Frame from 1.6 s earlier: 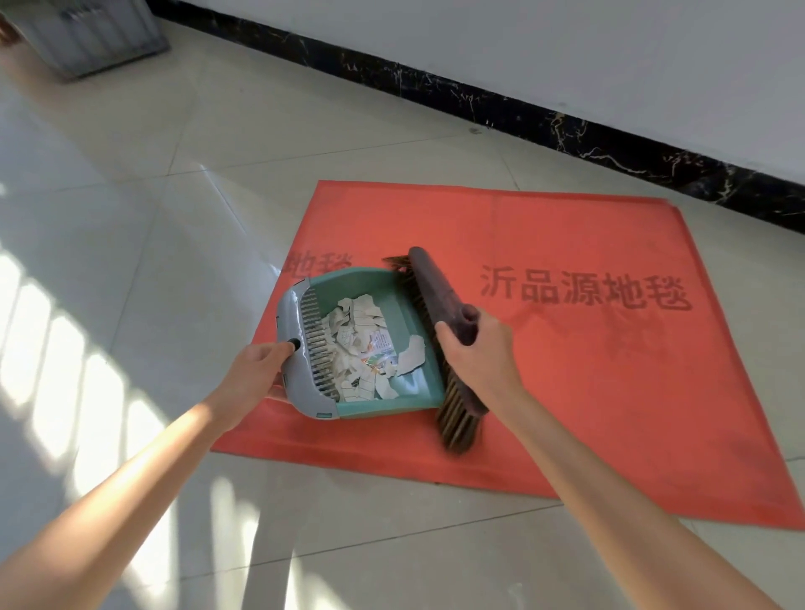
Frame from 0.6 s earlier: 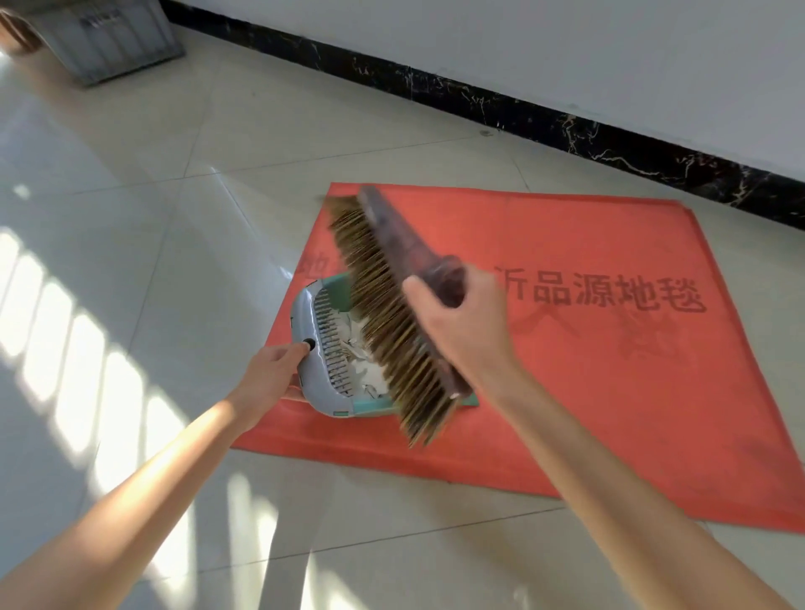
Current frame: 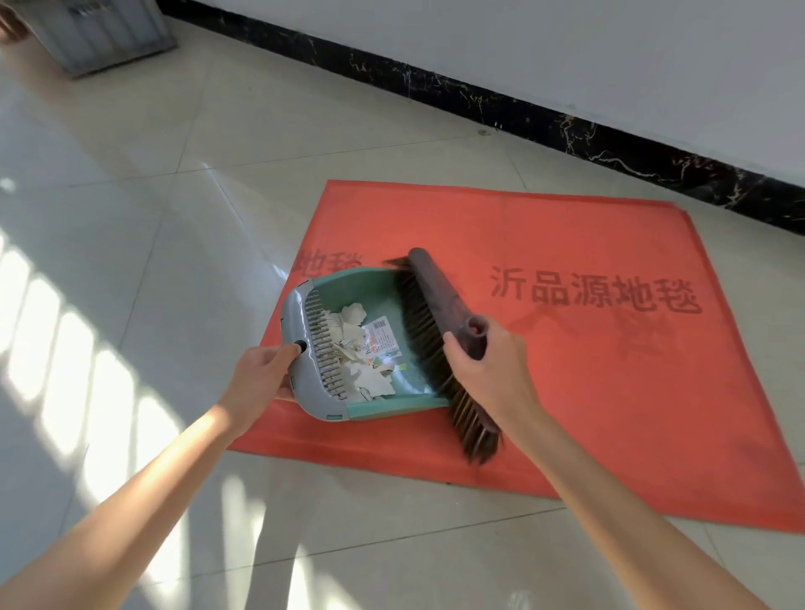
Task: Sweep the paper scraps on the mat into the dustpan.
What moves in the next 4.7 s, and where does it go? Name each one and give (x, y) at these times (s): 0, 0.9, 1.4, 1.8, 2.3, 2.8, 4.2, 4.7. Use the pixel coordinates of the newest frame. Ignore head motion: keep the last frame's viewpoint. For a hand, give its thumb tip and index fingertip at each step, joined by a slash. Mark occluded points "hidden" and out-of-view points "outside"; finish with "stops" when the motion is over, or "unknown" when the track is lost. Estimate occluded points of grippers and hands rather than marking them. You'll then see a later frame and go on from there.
green and gray dustpan: (365, 343) (340, 354) (352, 346) (332, 355) (345, 279) (370, 53) (264, 304) (276, 332)
brown broom head: (450, 346) (387, 362) (332, 383) (409, 328) (566, 251) outside (448, 264) (396, 309)
pile of white paper scraps: (356, 355) (332, 365) (344, 330) (336, 365) (337, 287) (360, 107) (260, 318) (272, 343)
left hand: (300, 346)/(315, 363) (270, 354)/(282, 379) (272, 356)/(286, 376) (275, 359)/(275, 356) (252, 297)/(273, 291) (227, 53)/(262, 62) (177, 320)/(192, 305) (201, 353)/(219, 340)
right hand: (450, 335)/(457, 335) (383, 363)/(388, 359) (317, 376)/(329, 380) (426, 298)/(448, 319) (586, 212)/(597, 225) outside (438, 244)/(448, 235) (393, 291)/(400, 285)

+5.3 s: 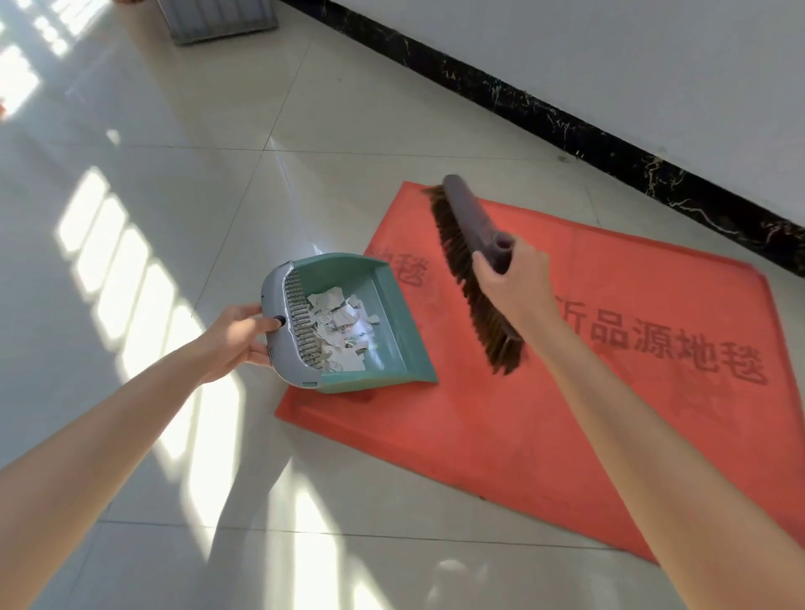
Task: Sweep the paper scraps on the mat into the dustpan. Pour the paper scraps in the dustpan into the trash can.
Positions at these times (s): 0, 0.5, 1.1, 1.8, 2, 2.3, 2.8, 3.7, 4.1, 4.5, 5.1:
green and gray dustpan: (346, 322) (346, 342) (400, 344) (536, 278) (618, 204) outside hidden hidden hidden hidden hidden
brown broom head: (478, 269) (451, 342) (377, 376) (527, 298) (647, 185) hidden hidden hidden hidden hidden hidden
pile of white paper scraps: (337, 331) (334, 350) hidden hidden hidden hidden hidden hidden hidden hidden hidden
left hand: (283, 326)/(293, 313) (279, 348)/(295, 334) (330, 357)/(337, 338) (460, 290)/(467, 268) (519, 216)/(514, 196) outside unknown
right hand: (479, 256)/(489, 248) (440, 335)/(449, 329) (366, 368)/(376, 371) (513, 296)/(519, 300) (622, 188)/(639, 198) unknown

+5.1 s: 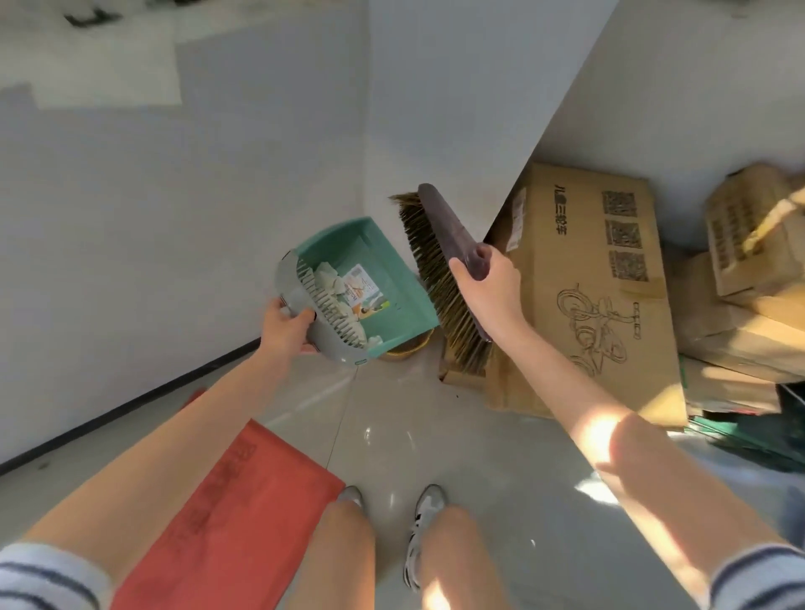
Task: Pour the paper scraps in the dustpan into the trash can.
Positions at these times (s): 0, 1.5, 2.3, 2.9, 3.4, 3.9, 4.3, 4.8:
green and gray dustpan: (357, 291) (373, 316) (372, 311) (374, 312) (378, 314) stops
brown broom head: (450, 270) (423, 318) (429, 323) (430, 344) stops
pile of white paper scraps: (335, 299) (368, 295) (369, 301) (369, 301) (396, 330) stops
left hand: (312, 312)/(297, 301) (352, 319)/(347, 301) (351, 313)/(347, 294) (354, 312)/(352, 294) (357, 314)/(356, 297) stops
right hand: (451, 257)/(469, 243) (423, 315)/(432, 304) (432, 322)/(440, 311) (428, 328)/(434, 324) (428, 329)/(432, 329) (431, 329)/(433, 329) (428, 329)/(432, 333) (431, 328)/(433, 336)

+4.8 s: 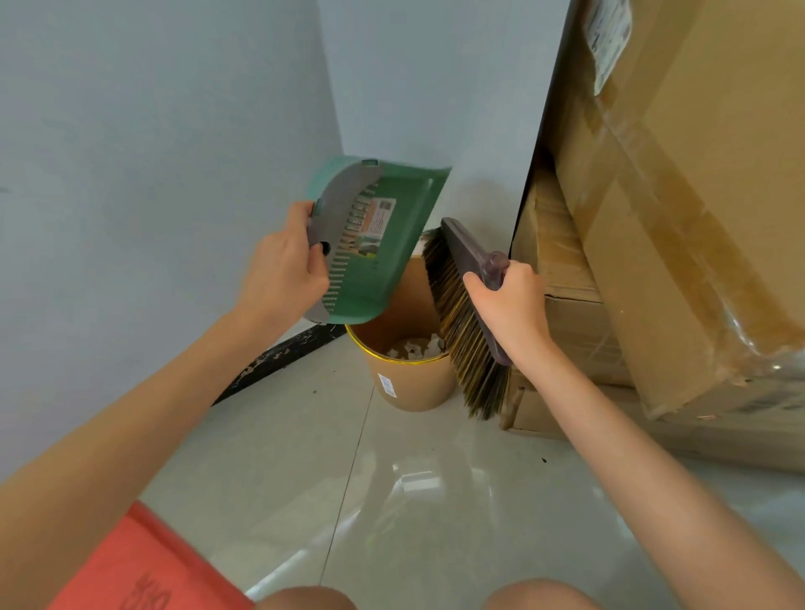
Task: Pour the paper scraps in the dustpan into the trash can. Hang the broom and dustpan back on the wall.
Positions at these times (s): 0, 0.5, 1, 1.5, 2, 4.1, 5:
green and gray dustpan: (371, 239) (358, 246) (345, 223) outside hidden hidden hidden
brown broom head: (469, 312) (462, 314) (439, 300) (405, 76) hidden hidden hidden
left hand: (315, 246)/(316, 211) (304, 248)/(301, 215) (295, 221)/(297, 199) outside unknown
right hand: (473, 271)/(481, 287) (465, 269)/(473, 279) (434, 257)/(444, 257) (407, 13)/(420, 37) unknown

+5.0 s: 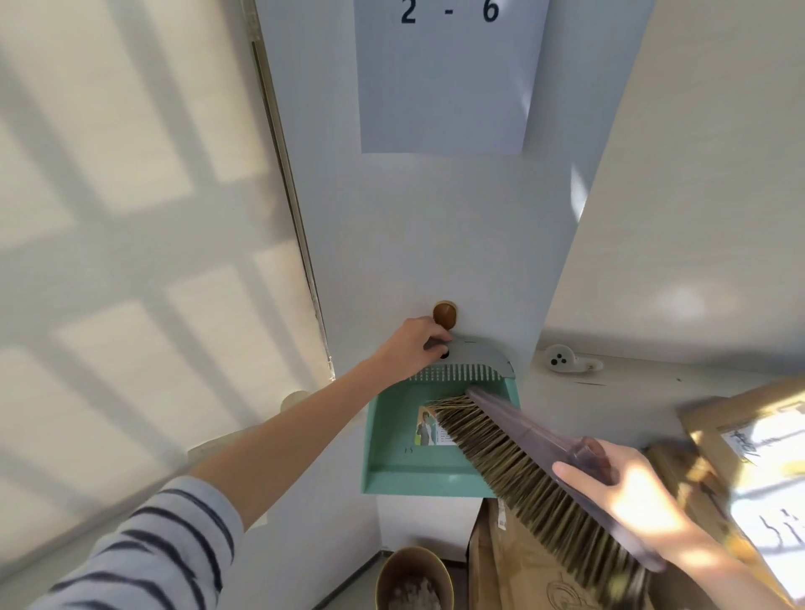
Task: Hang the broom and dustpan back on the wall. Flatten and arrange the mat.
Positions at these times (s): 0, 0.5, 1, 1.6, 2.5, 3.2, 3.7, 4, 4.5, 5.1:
brown broom head: hidden hidden hidden (457, 295) (437, 309) (434, 313) (443, 313) (443, 313) (443, 313) hidden

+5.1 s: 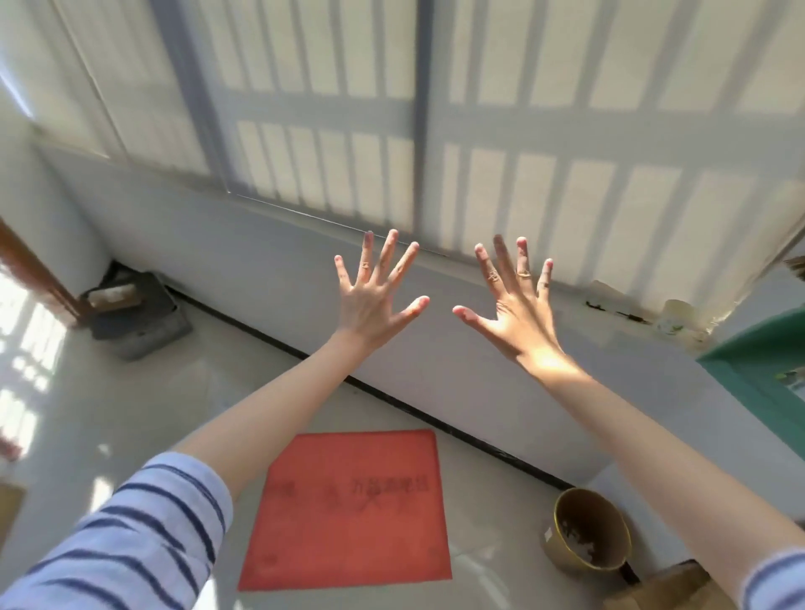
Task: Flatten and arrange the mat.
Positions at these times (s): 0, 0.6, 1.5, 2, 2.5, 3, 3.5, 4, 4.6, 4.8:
red mat with printed characters: (352, 507) (352, 507) (352, 507) (352, 507) (352, 507) (352, 507) (359, 506) (316, 505) (295, 483) (293, 481)
left hand: (424, 298)/(411, 246) (265, 344)/(250, 289) (296, 433)/(290, 400) (323, 489)/(316, 466) (312, 541)/(306, 518) (275, 545)/(257, 534) (256, 533)/(251, 541) (212, 548)/(209, 559) (187, 548)/(186, 545) (188, 546)/(187, 546)
right hand: (456, 307)/(480, 247) (302, 354)/(328, 290) (309, 433)/(329, 392) (336, 500)/(347, 471) (337, 555)/(341, 524) (345, 580)/(346, 546) (345, 582)/(346, 547) (317, 572)/(312, 541) (293, 544)/(297, 521) (291, 543)/(289, 519)

